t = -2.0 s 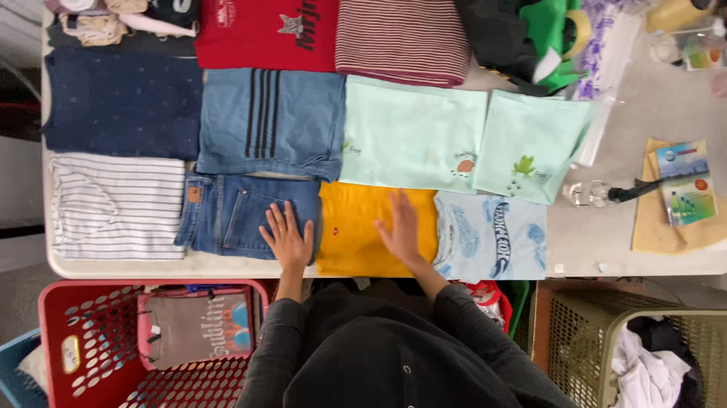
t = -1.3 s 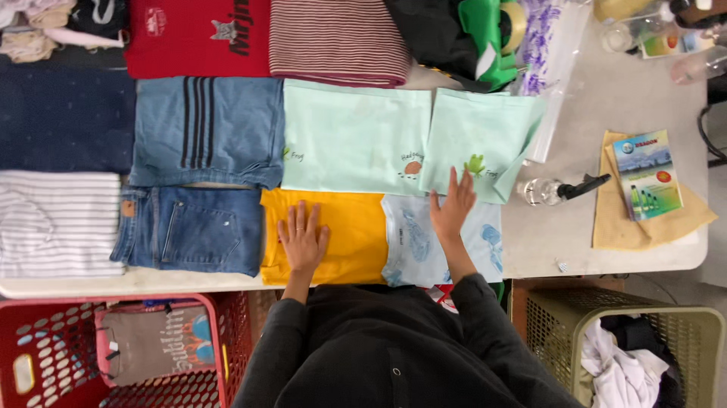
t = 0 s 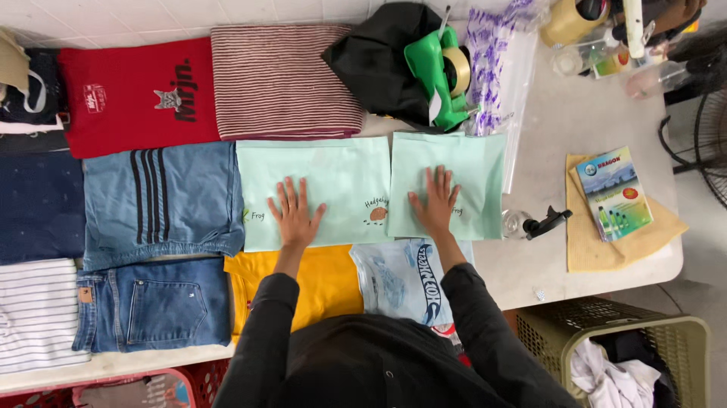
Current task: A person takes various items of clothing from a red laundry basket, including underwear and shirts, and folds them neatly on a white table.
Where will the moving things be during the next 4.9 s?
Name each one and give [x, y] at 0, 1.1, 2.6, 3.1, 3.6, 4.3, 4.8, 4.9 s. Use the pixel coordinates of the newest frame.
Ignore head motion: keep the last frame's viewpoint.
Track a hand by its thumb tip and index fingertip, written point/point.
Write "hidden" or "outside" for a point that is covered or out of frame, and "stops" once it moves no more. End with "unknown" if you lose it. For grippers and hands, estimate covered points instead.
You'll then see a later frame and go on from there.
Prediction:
light blue Hot Wheels shirt: [407, 281] [320, 335] [173, 315] [149, 300] [167, 297] [167, 297] hidden hidden
yellow shirt: [312, 289] [252, 308] [115, 259] [42, 276] [108, 265] [108, 265] hidden hidden
blue shorts with black stripes: [162, 202] [162, 202] [162, 202] [162, 202] [162, 202] [149, 200] [105, 307] [137, 305]
left hand: [325, 213]/[303, 187] [288, 304]/[311, 297] [183, 375]/[188, 349] [93, 337]/[78, 318] [70, 279]/[34, 266] [95, 226]/[95, 214] [20, 349]/[28, 322] [57, 351]/[61, 335]
right hand: [415, 198]/[431, 172] [321, 358]/[325, 338] [177, 361]/[186, 328] [190, 319]/[211, 303] [223, 242]/[242, 231] [201, 215]/[218, 197] [171, 342]/[200, 305] [191, 348]/[216, 311]

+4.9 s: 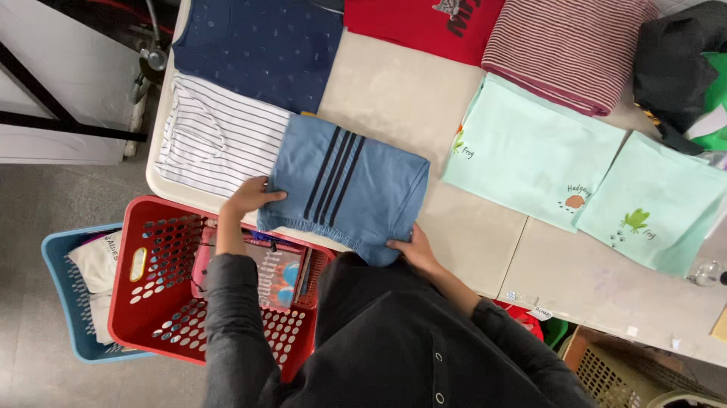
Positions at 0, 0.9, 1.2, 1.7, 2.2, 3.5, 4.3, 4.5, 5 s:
blue shorts with black stripes: [346, 187] [376, 139] [391, 113] [395, 111] [394, 110] [435, 193] stops
mint cloth with hedgehog print: [534, 153] [534, 153] [534, 153] [528, 155] [539, 145] [398, 111] [387, 104] stops
mint cloth with frog print: [652, 204] [652, 204] [652, 204] [652, 204] [652, 204] [652, 204] [562, 185] [540, 180] [539, 175]
left hand: [290, 196]/[280, 184] [339, 139]/[315, 133] [352, 109]/[331, 96] [359, 106]/[334, 95] [356, 107]/[330, 94] [347, 93]/[335, 76] [398, 68]/[386, 47] [458, 148]/[466, 146] [529, 207]/[491, 198]
right hand: [383, 245]/[400, 224] [427, 162]/[449, 158] [546, 168]/[580, 161] [568, 175]/[604, 173] [582, 158]/[590, 150] [463, 126]/[473, 118] [502, 197]/[528, 187] [564, 205]/[604, 211] [564, 212]/[576, 206]

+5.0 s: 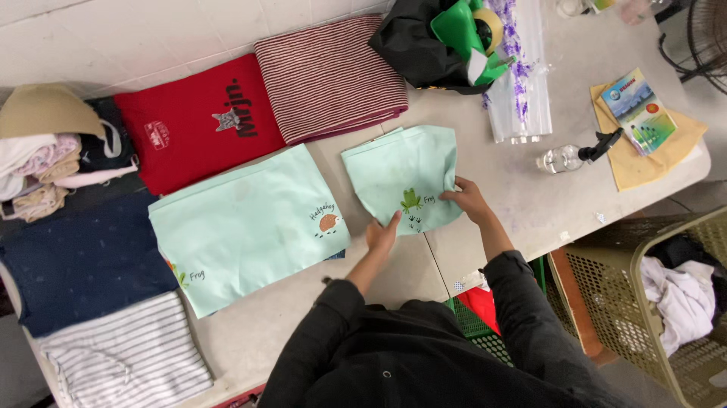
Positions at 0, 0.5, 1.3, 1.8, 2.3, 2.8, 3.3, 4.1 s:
mint cloth with frog print: [403, 179] [305, 172] [262, 226] [250, 229] stops
maroon striped garment: [329, 79] [329, 79] [329, 79] [329, 75] [281, 59] [239, 158] [258, 232] [281, 286]
left hand: [407, 217]/[382, 225] [268, 240]/[259, 229] [223, 301]/[211, 306] [275, 234]/[267, 223] [260, 187]/[313, 176] [198, 232]/[215, 210] [210, 262]/[189, 249] [251, 231]/[222, 210]
right hand: [436, 200]/[443, 186] [363, 199]/[367, 173] [371, 188]/[374, 178] [376, 93]/[400, 90] [336, 52]/[335, 50] [342, 130]/[317, 121] [337, 250]/[344, 244] [296, 189]/[300, 170]

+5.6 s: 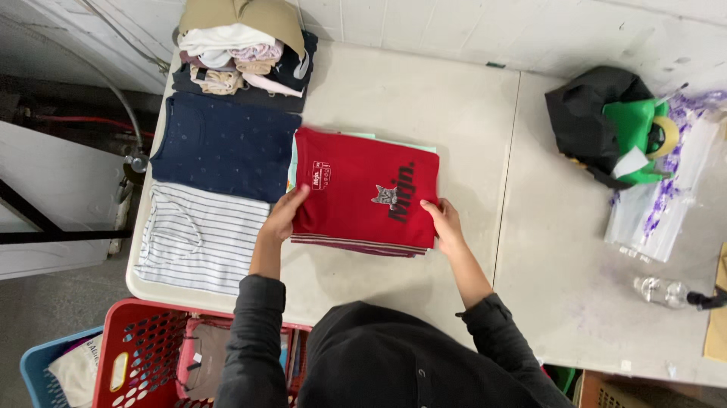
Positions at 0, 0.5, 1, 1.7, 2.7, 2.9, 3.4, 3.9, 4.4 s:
mint cloth with frog print: [418, 147] [418, 147] [317, 174] [319, 184] stops
maroon striped garment: [358, 246] [358, 246] [387, 255] [395, 264] stops
red Mrjn T-shirt: [365, 189] [360, 186] [373, 196] [342, 264] stops
white striped shorts: [201, 238] [201, 238] [201, 238] [272, 266] [414, 198] [411, 195] [407, 177] [401, 204] [399, 198]
left hand: [307, 187]/[313, 181] [283, 189]/[278, 188] [326, 218]/[321, 212] [307, 282]/[303, 275] [399, 226]/[391, 204] [393, 220]/[377, 196] [355, 202]/[350, 197] [356, 217]/[336, 204] [272, 180]/[276, 197]
right hand: [425, 200]/[430, 196] [426, 200]/[436, 208] [440, 196]/[458, 201] [299, 275]/[314, 275] [459, 196]/[468, 179] [450, 184]/[461, 161] [464, 180]/[476, 160] [448, 206]/[465, 182] [422, 220]/[450, 186]

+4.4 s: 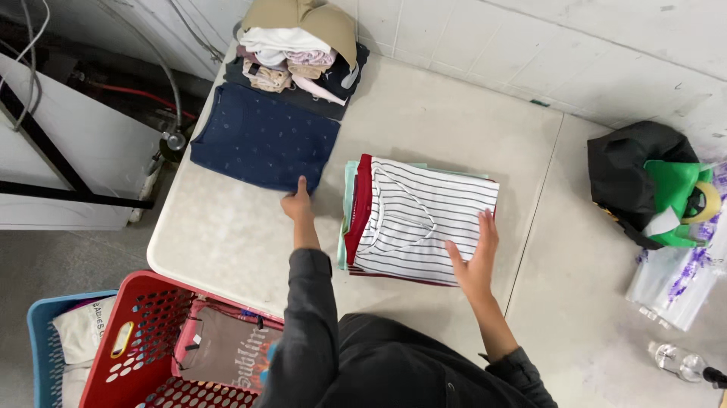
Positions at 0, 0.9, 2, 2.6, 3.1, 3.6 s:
mint cloth with frog print: [348, 210] [348, 210] [348, 210] [348, 210] [367, 98] [370, 73]
red Mrjn T-shirt: [359, 206] [359, 206] [359, 206] [359, 206] [392, 49] hidden
navy patterned T-shirt: [267, 138] [286, 192] [421, 224] [418, 228] [427, 155] [437, 106]
left hand: [303, 180]/[303, 197] [277, 248]/[309, 235] [370, 242]/[357, 224] [357, 215]/[335, 212] [385, 122]/[364, 131] [343, 132]/[342, 129]
right hand: [446, 246]/[481, 218] [320, 200]/[329, 187] [491, 230]/[499, 226] [489, 226]/[495, 229] [483, 153]/[495, 168] [499, 171]/[500, 167]

